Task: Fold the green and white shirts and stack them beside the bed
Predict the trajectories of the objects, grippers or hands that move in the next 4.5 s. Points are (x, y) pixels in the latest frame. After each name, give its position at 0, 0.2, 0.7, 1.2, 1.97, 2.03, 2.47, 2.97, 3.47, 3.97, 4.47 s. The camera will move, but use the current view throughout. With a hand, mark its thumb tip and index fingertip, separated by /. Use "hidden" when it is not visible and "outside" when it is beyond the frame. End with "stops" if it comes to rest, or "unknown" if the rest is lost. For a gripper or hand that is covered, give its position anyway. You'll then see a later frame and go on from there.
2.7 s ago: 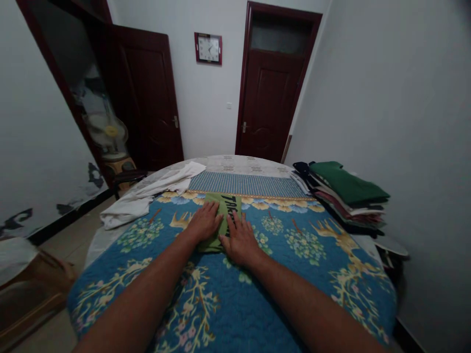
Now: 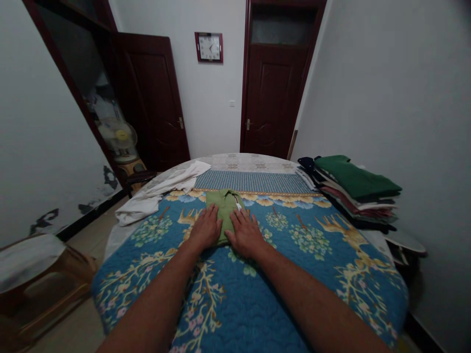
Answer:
left hand: (220, 219)/(220, 208) (217, 211)/(219, 207) (218, 210)/(220, 202) (218, 210)/(220, 202) (224, 212)/(225, 205) (224, 212)/(225, 205) (224, 212)/(225, 205) (222, 216)/(214, 203) (223, 215)/(218, 202) (222, 215)/(220, 205) (216, 205)/(218, 209)
right hand: (226, 231)/(228, 215) (239, 216)/(235, 211) (234, 198)/(233, 193) (236, 192)/(235, 192) (239, 191)/(237, 194) (239, 192)/(237, 194) (232, 187)/(228, 184) (225, 197)/(226, 192) (245, 194)/(242, 191) (241, 229)/(242, 213) (242, 228)/(240, 210)

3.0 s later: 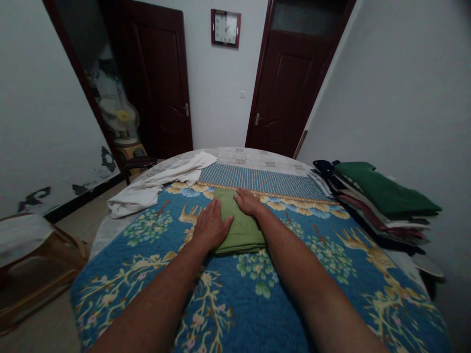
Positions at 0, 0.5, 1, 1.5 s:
left hand: (230, 217)/(222, 201) (231, 216)/(226, 200) (231, 217)/(228, 205) (225, 205)/(227, 209)
right hand: (234, 195)/(234, 190) (257, 194)/(253, 191) (252, 235)/(253, 216) (253, 234)/(252, 213)

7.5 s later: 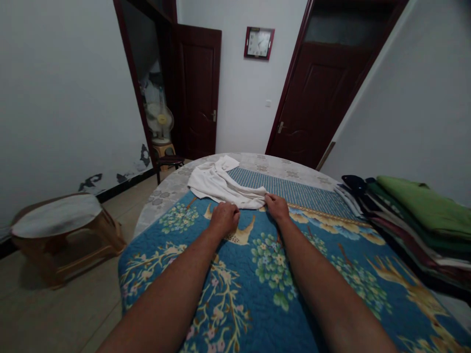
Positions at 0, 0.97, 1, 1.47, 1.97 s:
white T-shirt: (221, 184) (245, 206) (245, 206) (261, 227) (274, 239)
left hand: (238, 213)/(237, 214) (258, 236)/(263, 213) (258, 238)/(265, 216) (276, 286)/(289, 271) (249, 239)/(258, 227)
right hand: (266, 196)/(263, 196) (263, 301)/(248, 298) (265, 296)/(249, 295) (279, 218)/(266, 222) (363, 220)/(366, 218)

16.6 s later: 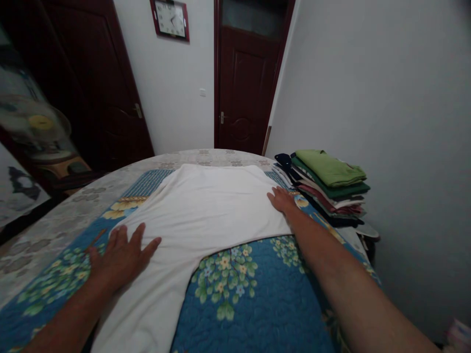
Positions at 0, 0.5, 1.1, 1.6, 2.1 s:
left hand: (155, 239)/(142, 225) (159, 239)/(140, 227) (154, 259)/(137, 236) (173, 277)/(179, 253) (110, 307)/(130, 284)
right hand: (269, 194)/(273, 189) (277, 193)/(278, 189) (283, 215)/(282, 207) (228, 262)/(222, 244) (255, 246)/(246, 240)

